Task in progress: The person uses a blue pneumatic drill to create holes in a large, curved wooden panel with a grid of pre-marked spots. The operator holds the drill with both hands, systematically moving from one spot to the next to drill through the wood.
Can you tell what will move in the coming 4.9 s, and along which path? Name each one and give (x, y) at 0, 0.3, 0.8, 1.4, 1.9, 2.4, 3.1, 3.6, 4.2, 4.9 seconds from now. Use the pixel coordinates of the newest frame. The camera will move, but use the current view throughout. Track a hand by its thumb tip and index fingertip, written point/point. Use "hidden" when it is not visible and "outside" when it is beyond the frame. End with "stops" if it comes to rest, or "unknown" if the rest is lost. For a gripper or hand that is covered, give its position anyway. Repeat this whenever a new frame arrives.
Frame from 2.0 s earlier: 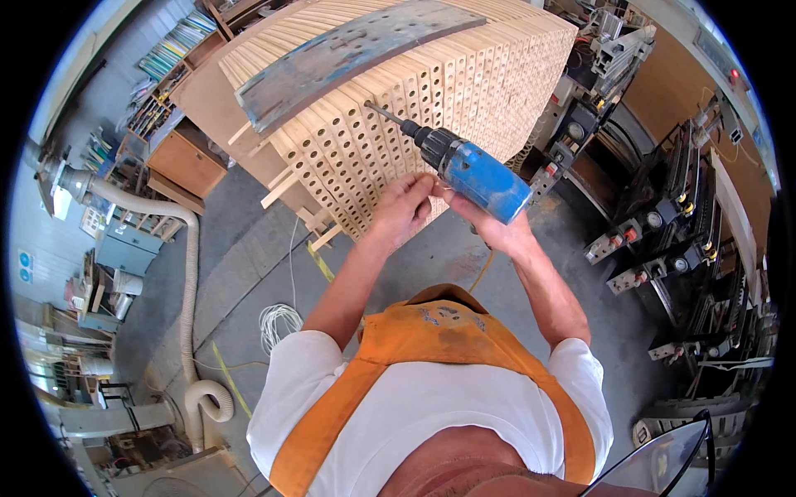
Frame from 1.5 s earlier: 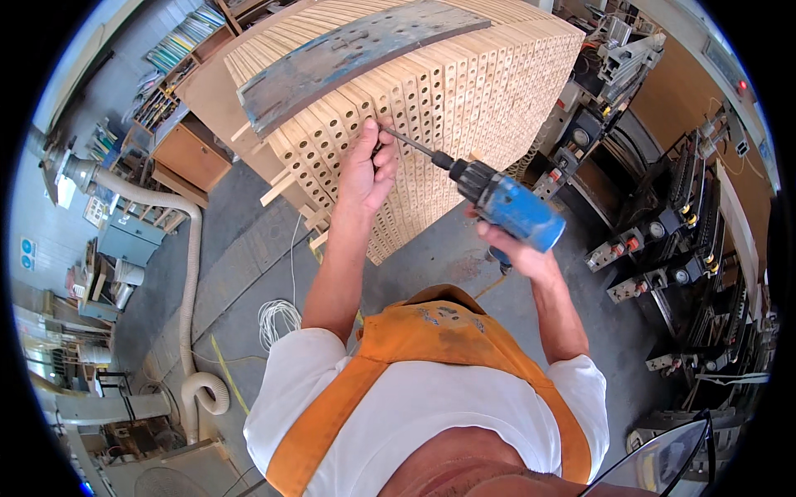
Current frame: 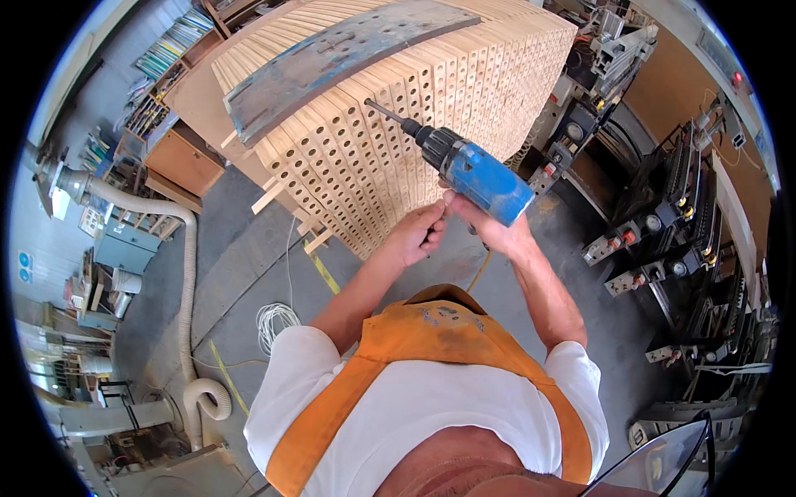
blue pneumatic drill: (475, 175) (468, 193) (519, 213) (490, 184) (483, 183) (501, 200) (497, 194) (529, 215) (498, 168) (485, 168)
handful of small metal threaded inserts: (430, 232) (389, 177) (400, 165) (400, 150) (421, 216) (384, 175) (396, 137) (397, 143) (398, 150) (406, 176)
left hand: (439, 203)/(447, 215) (395, 141)/(409, 146) (400, 134)/(414, 140) (396, 121)/(414, 122) (426, 189)/(437, 195) (385, 138)/(396, 136) (382, 107)/(400, 111) (403, 132)/(414, 145) (406, 119)/(417, 117) (411, 140)/(429, 141)
right hand: (450, 201)/(450, 184) (449, 210)/(452, 190) (492, 233)/(492, 208) (460, 202)/(459, 184) (456, 204)/(458, 183) (470, 216)/(473, 193) (464, 211)/(461, 193) (501, 233)/(499, 203) (466, 186)/(464, 172) (458, 190)/(459, 171)

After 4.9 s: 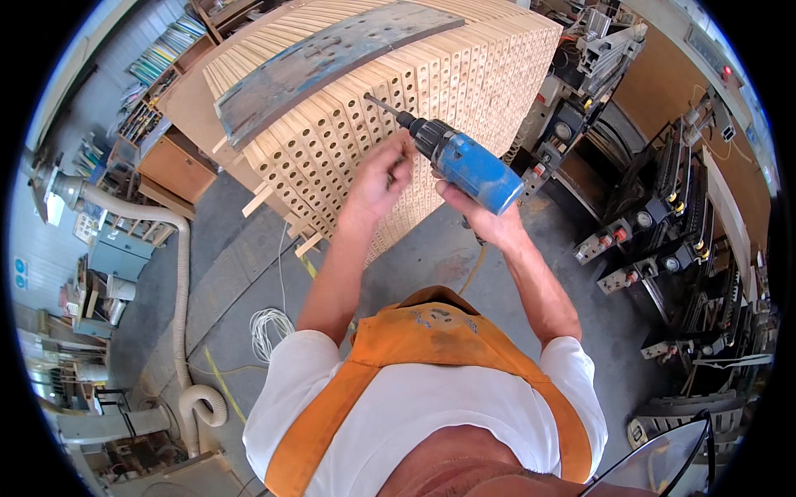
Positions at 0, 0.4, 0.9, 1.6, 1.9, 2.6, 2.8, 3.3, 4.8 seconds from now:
blue pneumatic drill: (466, 165) (483, 193) (511, 196) (482, 160) (480, 161) (480, 161) (466, 165) (542, 201) (496, 236)
handful of small metal threaded inserts: (391, 176) (370, 147) (395, 155) (403, 150) (420, 180) (391, 123) (388, 124) (385, 151) (425, 183)
left hand: (395, 141)/(413, 141) (365, 108)/(383, 106) (396, 120)/(414, 131) (407, 125)/(418, 124) (425, 157)/(433, 163) (368, 93)/(405, 95) (369, 91)/(401, 95) (381, 119)/(400, 119) (430, 161)/(437, 167)
right hand: (440, 187)/(442, 169) (459, 213)/(461, 188) (487, 212)/(484, 195) (456, 180)/(457, 161) (453, 183)/(452, 163) (453, 183)/(454, 163) (449, 185)/(451, 163) (510, 206)/(508, 191) (474, 243)/(477, 231)

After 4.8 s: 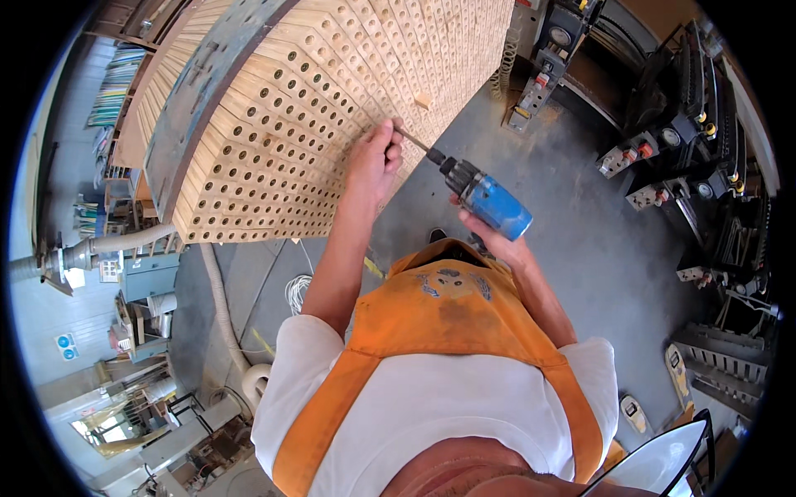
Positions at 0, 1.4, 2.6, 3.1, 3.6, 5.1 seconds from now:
blue pneumatic drill: (486, 200) (465, 158) (482, 154) (470, 149) (502, 164) (480, 142)
handful of small metal threaded inserts: (388, 152) (388, 159) (388, 121) (409, 162) (380, 137) (398, 131)
left hand: (387, 124)/(400, 127) (383, 138)/(391, 133) (382, 101)/(395, 96) (403, 144)/(420, 141) (372, 110)/(384, 111) (393, 110)/(403, 107)
right hand: (460, 214)/(462, 198) (439, 178)/(437, 159) (452, 168)/(449, 152) (445, 168)/(443, 150) (476, 181)/(471, 162) (456, 158)/(456, 141)

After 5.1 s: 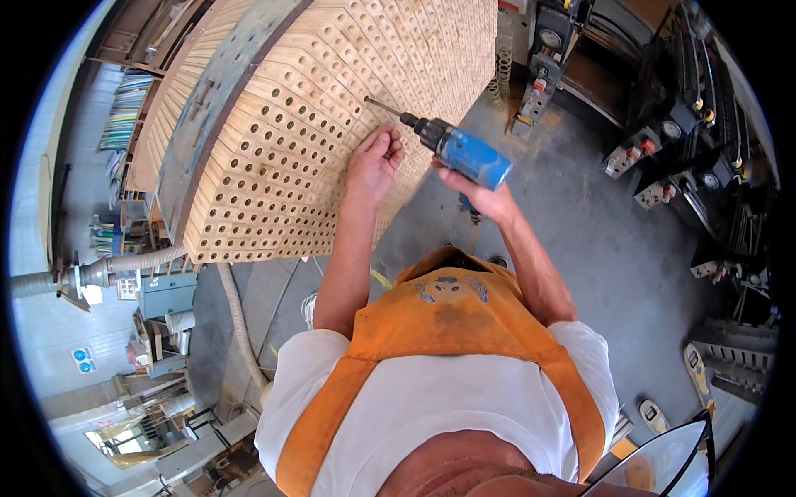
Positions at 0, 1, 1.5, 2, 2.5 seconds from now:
blue pneumatic drill: (466, 155) (489, 159) (482, 142) (482, 142) (479, 148)
handful of small metal threaded inserts: (389, 150) (393, 119) (413, 151) (418, 177) (393, 117)
left hand: (383, 131)/(392, 127) (385, 100)/(398, 94) (411, 135)/(420, 129) (416, 150)/(429, 156) (379, 95)/(396, 88)
right hand: (443, 173)/(442, 156) (461, 171)/(460, 156) (454, 160)/(453, 145) stops

